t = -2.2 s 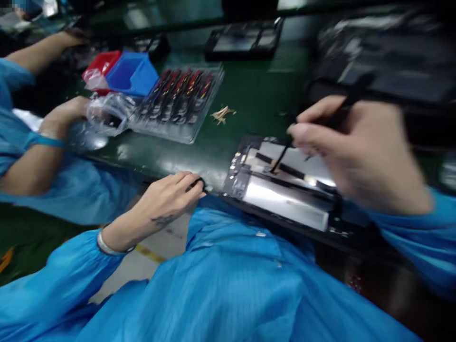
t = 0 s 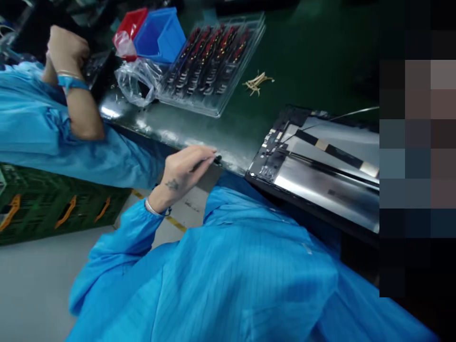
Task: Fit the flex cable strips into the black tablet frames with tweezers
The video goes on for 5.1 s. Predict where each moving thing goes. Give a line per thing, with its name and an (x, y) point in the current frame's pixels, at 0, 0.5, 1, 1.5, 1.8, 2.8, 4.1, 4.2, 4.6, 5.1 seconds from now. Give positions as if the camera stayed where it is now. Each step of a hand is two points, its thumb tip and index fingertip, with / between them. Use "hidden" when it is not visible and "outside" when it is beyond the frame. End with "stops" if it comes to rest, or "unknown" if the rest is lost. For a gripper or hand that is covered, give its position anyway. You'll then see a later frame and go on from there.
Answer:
black tablet frame: (324, 166) (324, 166) (324, 166) (324, 166) (324, 166) (331, 178) (326, 180) (327, 179) (326, 179) (345, 171)
black flex cable strip: hidden hidden hidden (393, 59) (382, 79) (393, 138) (400, 139) (400, 138) (400, 139) (398, 143)
left hand: (211, 156)/(216, 156) (238, 164)/(246, 155) outside/(393, 69) outside/(400, 63) (370, 74)/(340, 113) (344, 128)/(360, 129) (340, 132)/(377, 134) (341, 131)/(376, 135) (344, 131)/(375, 131) (383, 125)/(405, 127)

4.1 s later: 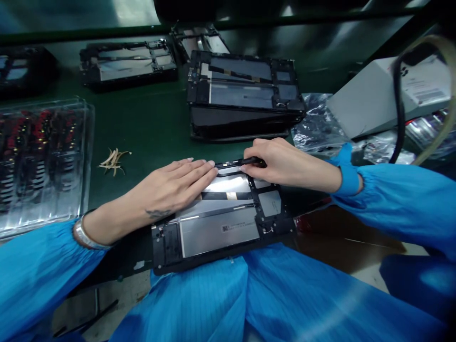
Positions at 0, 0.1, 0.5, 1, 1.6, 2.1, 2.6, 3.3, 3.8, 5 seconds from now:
black tweezers: (253, 161) (253, 161) (252, 162) (267, 273) (236, 244) outside (351, 165) (341, 165) (325, 204) (254, 218)
black tablet frame: (219, 214) (220, 213) (219, 213) (219, 215) (213, 211) hidden (240, 181) (242, 177) (234, 188) (221, 203)
left hand: (198, 187)/(219, 175) (198, 187)/(219, 176) (200, 187)/(217, 174) (219, 167)/(229, 159) (222, 158)/(224, 157) unknown
right hand: (244, 167)/(252, 172) (243, 167)/(250, 171) (243, 167)/(249, 170) (304, 304)/(219, 262) (226, 271)/(206, 264) (416, 155)/(429, 151) (310, 146)/(302, 138) (303, 146)/(294, 138) (297, 185)/(304, 140) (242, 232)/(223, 227)

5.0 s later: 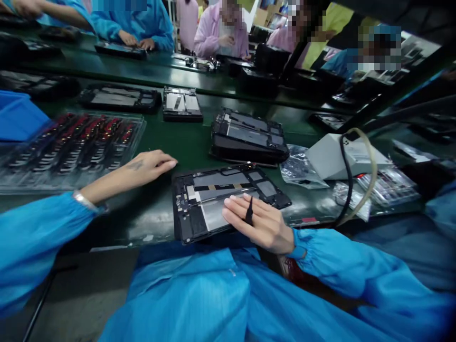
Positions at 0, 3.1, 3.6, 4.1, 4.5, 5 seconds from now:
black tweezers: (249, 211) (333, 186) (327, 185) (415, 251) outside outside
right hand: (239, 222)/(226, 214) (322, 182)/(317, 180) (316, 182)/(312, 180) (379, 232)/(385, 226) outside outside

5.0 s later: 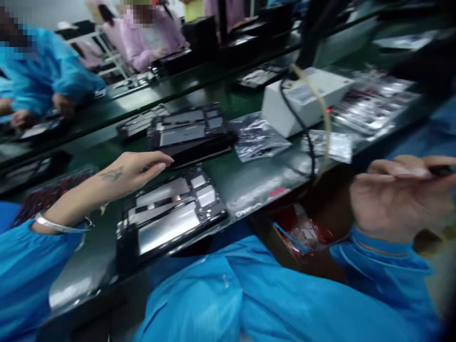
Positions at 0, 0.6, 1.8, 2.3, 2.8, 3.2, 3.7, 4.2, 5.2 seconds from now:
black tweezers: (438, 172) (162, 169) (163, 167) (161, 169) (160, 171) (113, 185) (132, 187) (136, 183) (131, 173)
black tablet frame: (171, 214) (170, 223) (151, 224) (147, 232) stops
black flex cable strip: hidden hidden hidden hidden (58, 216) (93, 194) (117, 199) (132, 201) (120, 189)
tan adhesive backing strip: hidden hidden hidden hidden hidden (93, 194) (108, 183) (96, 188) hidden
left hand: (170, 172)/(176, 165) (147, 197)/(158, 193) (149, 198)/(160, 193) (59, 195)/(64, 192) (41, 197)/(44, 193) (124, 224)/(124, 212) (106, 199)/(108, 196) (87, 194)/(93, 196) (123, 198)/(121, 206)
right hand: outside (151, 178)/(157, 180) (156, 176)/(161, 178) unknown

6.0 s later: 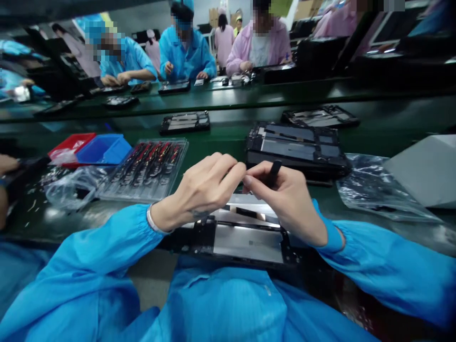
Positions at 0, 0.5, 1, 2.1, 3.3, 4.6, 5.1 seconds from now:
black tweezers: (274, 172) hidden hidden (273, 186) (288, 192) (284, 193) (284, 195)
black flex cable strip: hidden hidden hidden (238, 185) (261, 198) stops
left hand: (239, 173)/(241, 176) (162, 250)/(168, 247) (182, 247)/(189, 238) (220, 191)/(226, 180) (240, 201)/(245, 199) (237, 200)/(252, 198) (241, 198)/(253, 196)

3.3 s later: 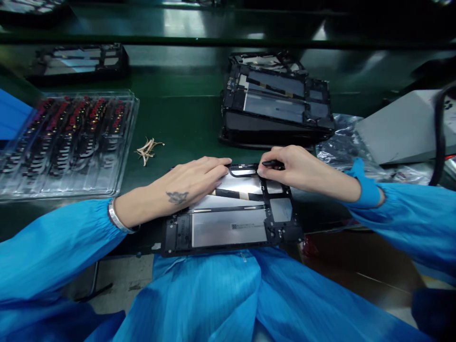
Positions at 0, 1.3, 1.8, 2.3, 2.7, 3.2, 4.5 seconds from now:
black tweezers: (271, 164) (268, 166) (266, 167) (246, 282) (248, 253) hidden hidden
black tablet frame: (229, 209) (229, 211) (230, 211) (227, 211) (228, 211) hidden (206, 243)
left hand: (218, 182)/(225, 178) (215, 182)/(232, 176) (220, 180)/(234, 174) (238, 165)/(238, 167) (238, 158)/(236, 157) (244, 133)/(234, 143) (227, 148)/(220, 132)
right hand: (258, 169)/(259, 174) (257, 170)/(262, 175) (257, 170)/(260, 173) (285, 309)/(209, 266) (229, 255)/(210, 235) unknown

